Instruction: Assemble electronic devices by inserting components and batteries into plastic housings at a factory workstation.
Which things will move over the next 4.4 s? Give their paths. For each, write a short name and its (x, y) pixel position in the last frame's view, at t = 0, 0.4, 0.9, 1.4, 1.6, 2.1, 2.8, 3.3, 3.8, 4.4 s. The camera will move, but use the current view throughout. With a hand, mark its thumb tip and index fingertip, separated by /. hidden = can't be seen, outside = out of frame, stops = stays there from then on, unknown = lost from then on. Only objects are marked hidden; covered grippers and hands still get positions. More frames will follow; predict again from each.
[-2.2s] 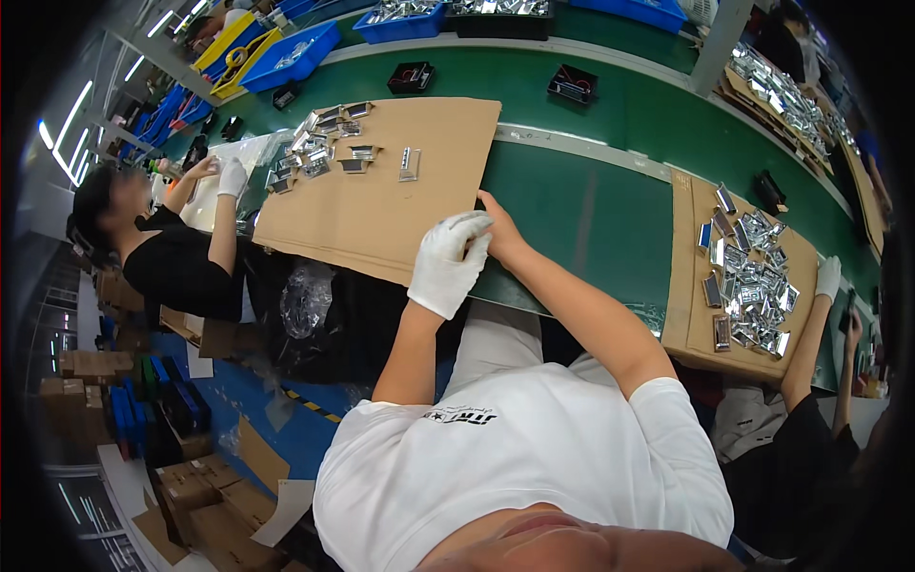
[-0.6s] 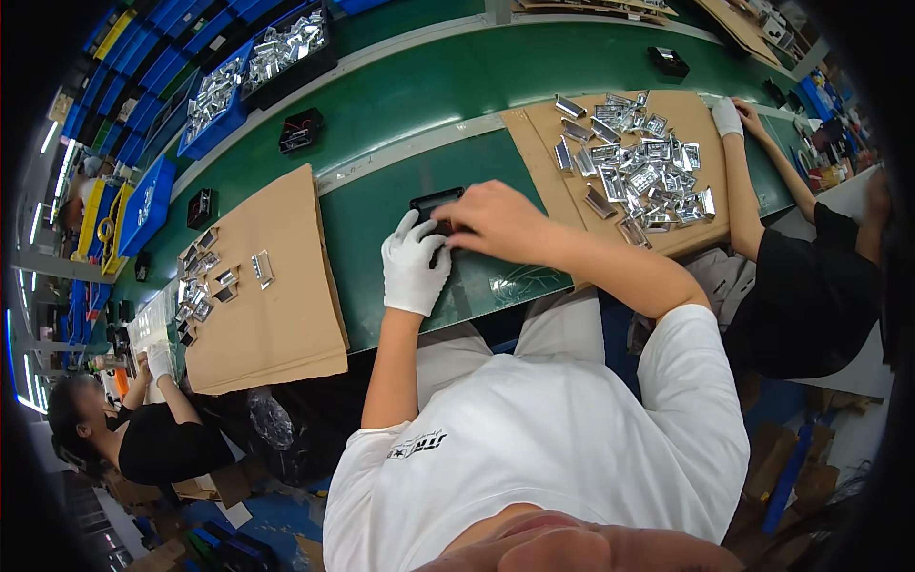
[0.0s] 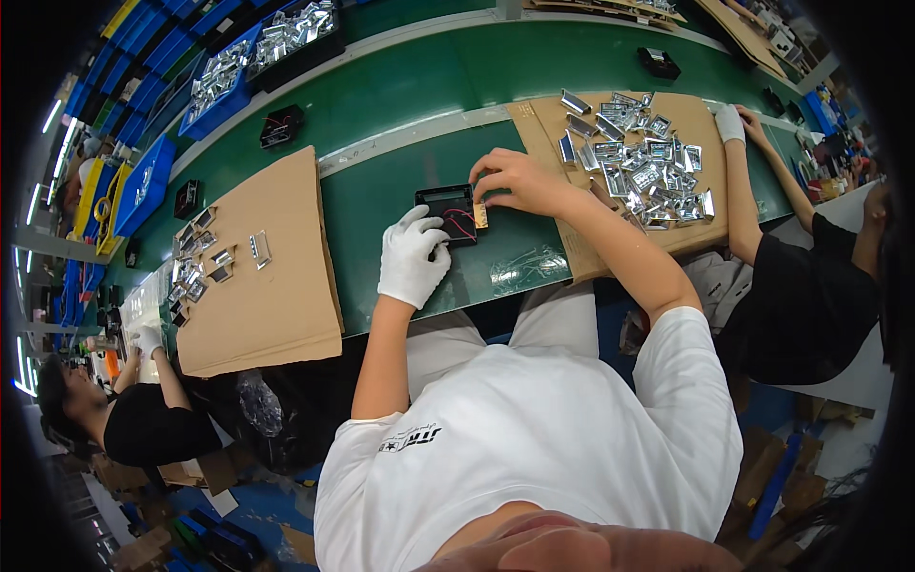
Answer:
silver reflector: (260, 249) (260, 249) (260, 249) (260, 249) (260, 249) (296, 229) (446, 202) (440, 201) (446, 193) (445, 195)
green wired circuit board: (480, 214) (444, 202) (444, 211) (451, 210) (464, 202) (453, 214) (453, 217) (449, 215) (448, 205) (448, 206)
left hand: (436, 244)/(442, 241) (422, 242)/(424, 226) (428, 213)/(429, 196) (436, 220)/(427, 208) (391, 220)/(382, 200) (298, 236)/(288, 238) (428, 220)/(434, 192) (435, 225)/(434, 188) (437, 214)/(440, 182) (436, 214)/(440, 182)
right hand: (490, 197)/(480, 196) (465, 209)/(457, 204) (462, 212)/(455, 207) (460, 214)/(456, 205) (477, 207)/(470, 198) (473, 212)/(471, 204) (467, 218)/(471, 205) (469, 220)/(472, 201) (475, 249)/(467, 167) (475, 247)/(468, 167)

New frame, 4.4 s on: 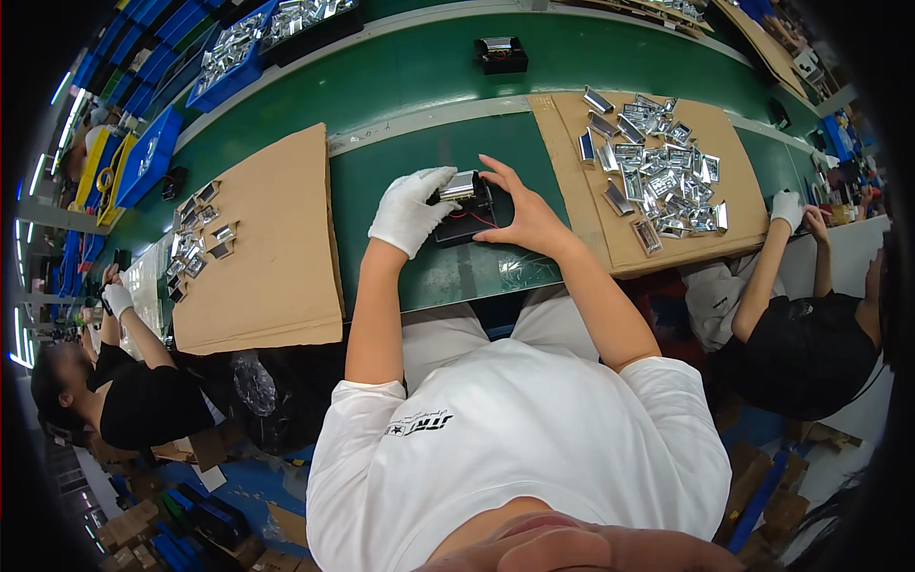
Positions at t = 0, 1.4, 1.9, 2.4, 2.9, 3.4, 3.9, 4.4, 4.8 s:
black plastic housing: (465, 212) (467, 212) (467, 213) (467, 217) (469, 215) (473, 215) (482, 166) (476, 3) (476, 3)
silver reflector: (456, 186) (457, 185) (462, 193) (461, 194) (463, 193) (459, 193) (479, 154) hidden hidden
left hand: (446, 205)/(453, 172) (443, 202)/(448, 173) (446, 202)/(450, 182) (447, 203)/(448, 190) (448, 205)/(446, 190) (457, 183)/(440, 147) (433, 126)/(420, 113) (455, 148)/(458, 143) (450, 152)/(454, 148)
right hand: (483, 242)/(483, 159) (485, 242)/(482, 161) (483, 237)/(470, 185) (480, 236)/(471, 186) (480, 236)/(471, 185) (481, 238)/(477, 178) (478, 210)/(476, 162) (473, 184)/(474, 155) (652, 67)/(654, 59)

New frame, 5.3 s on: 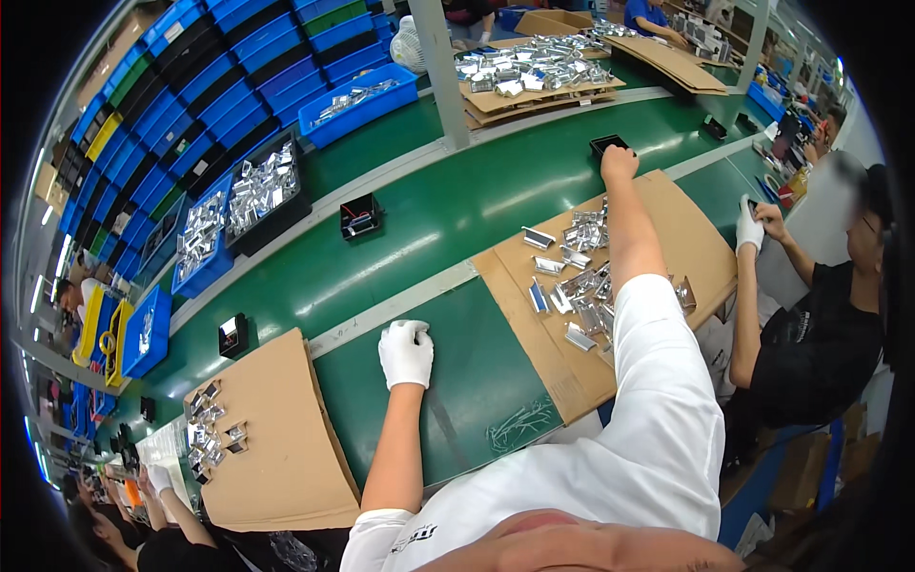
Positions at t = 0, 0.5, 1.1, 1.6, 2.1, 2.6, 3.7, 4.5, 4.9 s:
black plastic housing: (608, 149) (428, 346) (446, 391) (454, 394) stops
silver reflector: (236, 445) (236, 445) (236, 445) (236, 445) (236, 445) (236, 445) (236, 445) (328, 400) (438, 370)
left hand: (419, 335)/(423, 330) (380, 327)/(375, 314) (389, 347)/(388, 330) (436, 373)/(433, 365) (430, 383)/(432, 372) (442, 381)/(436, 363) (226, 441)/(222, 427) (332, 398)/(326, 391) (427, 371)/(426, 362)
right hand: (608, 152)/(609, 155) (461, 270)/(452, 269) (434, 340)/(429, 331) (450, 380)/(439, 371) (459, 372)/(459, 367) (462, 368)/(467, 366) (470, 369)/(472, 369) stops

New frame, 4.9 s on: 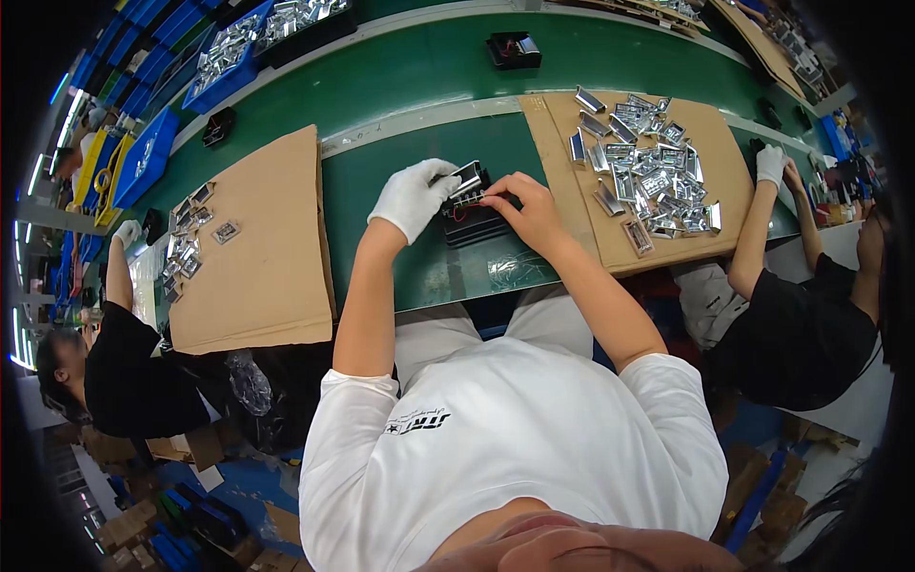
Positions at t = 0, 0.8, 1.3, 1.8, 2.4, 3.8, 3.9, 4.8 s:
black plastic housing: (473, 213) (471, 213) (475, 209) (475, 208) (479, 208) (490, 67) (266, 113) (266, 113)
left hand: (448, 183)/(448, 178) (450, 202)/(452, 178) (446, 195)/(454, 170) (445, 194)/(453, 169) (448, 195)/(454, 178) (420, 133)/(419, 129) (428, 136)/(427, 132) (438, 142)/(439, 141)
right hand: (488, 202)/(489, 199) (481, 220)/(484, 172) (482, 241)/(482, 157) (481, 239)/(481, 160) (483, 235)/(474, 171) (471, 145)/(485, 107) (471, 135)/(488, 99) (595, 62)/(597, 55)

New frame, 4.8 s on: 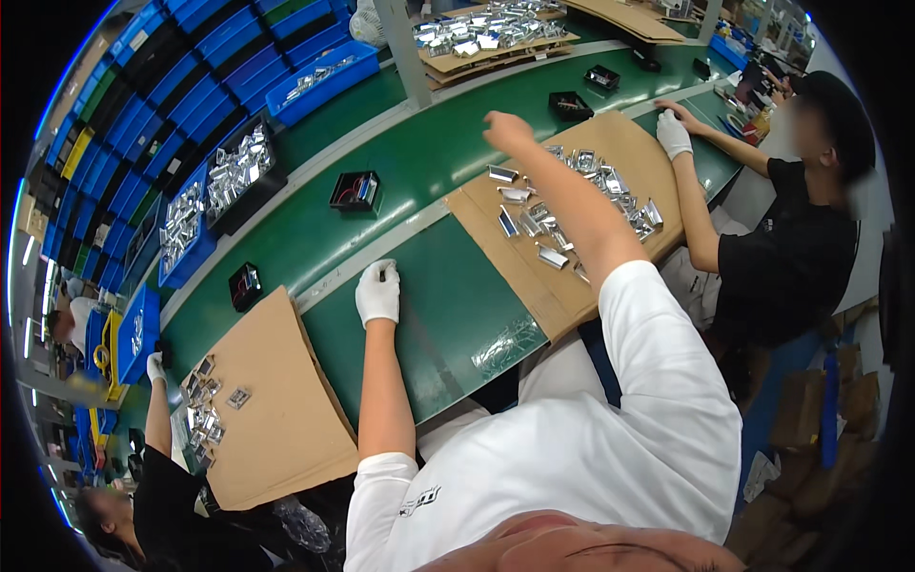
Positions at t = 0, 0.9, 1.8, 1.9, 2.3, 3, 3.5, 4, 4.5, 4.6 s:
black plastic housing: (570, 106) (392, 301) (415, 336) stops
silver reflector: (239, 398) (239, 398) (239, 398) (239, 398) (239, 398) (274, 355) (411, 305) (416, 308) (409, 302) (408, 301)
green wired circuit board: hidden (406, 263) (430, 294) (435, 294) (431, 299) (429, 313) (423, 317) (428, 314) (419, 308) (417, 307)
left hand: (390, 270)/(391, 268) (366, 270)/(357, 263) (406, 307)/(404, 304) (425, 312)/(427, 303) (411, 327)/(403, 322) (282, 353)/(278, 358) (401, 309)/(401, 294) (413, 319)/(408, 296) (405, 318)/(403, 290) (403, 317)/(402, 288)
right hand: (491, 133)/(490, 124) (432, 258)/(420, 255) (440, 297)/(431, 288) (443, 301)/(431, 292) (442, 303)/(435, 292) (442, 312)/(447, 307) (440, 320)/(446, 315) (440, 319)/(440, 298) (457, 336)/(429, 265) (457, 337)/(429, 266)

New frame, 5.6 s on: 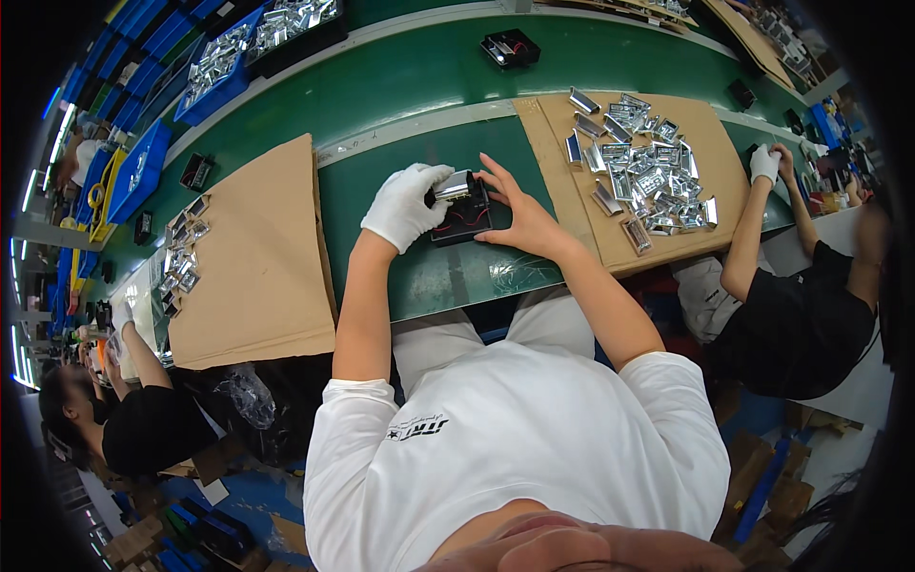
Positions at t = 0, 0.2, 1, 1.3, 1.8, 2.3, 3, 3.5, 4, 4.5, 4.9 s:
black plastic housing: (459, 214) (460, 213) (464, 212) (464, 210) (465, 210) (463, 210) (397, 63) stops
black plastic housing: (741, 93) (741, 93) (741, 93) (741, 93) (741, 93) (741, 93) (741, 93) (670, 72) (536, 63) (476, 166) (477, 199)
green wired circuit board: hidden hidden hidden hidden hidden hidden hidden hidden hidden (484, 146) (487, 175)
left hand: (437, 200)/(449, 172) (437, 199)/(449, 174) (440, 201)/(449, 182) (442, 202)/(446, 188) (451, 203)/(451, 192) (449, 201)/(448, 186) (446, 129)/(439, 125) (460, 156)/(459, 151) (447, 149)/(446, 138) (461, 181)/(465, 169) (477, 223)/(483, 207)

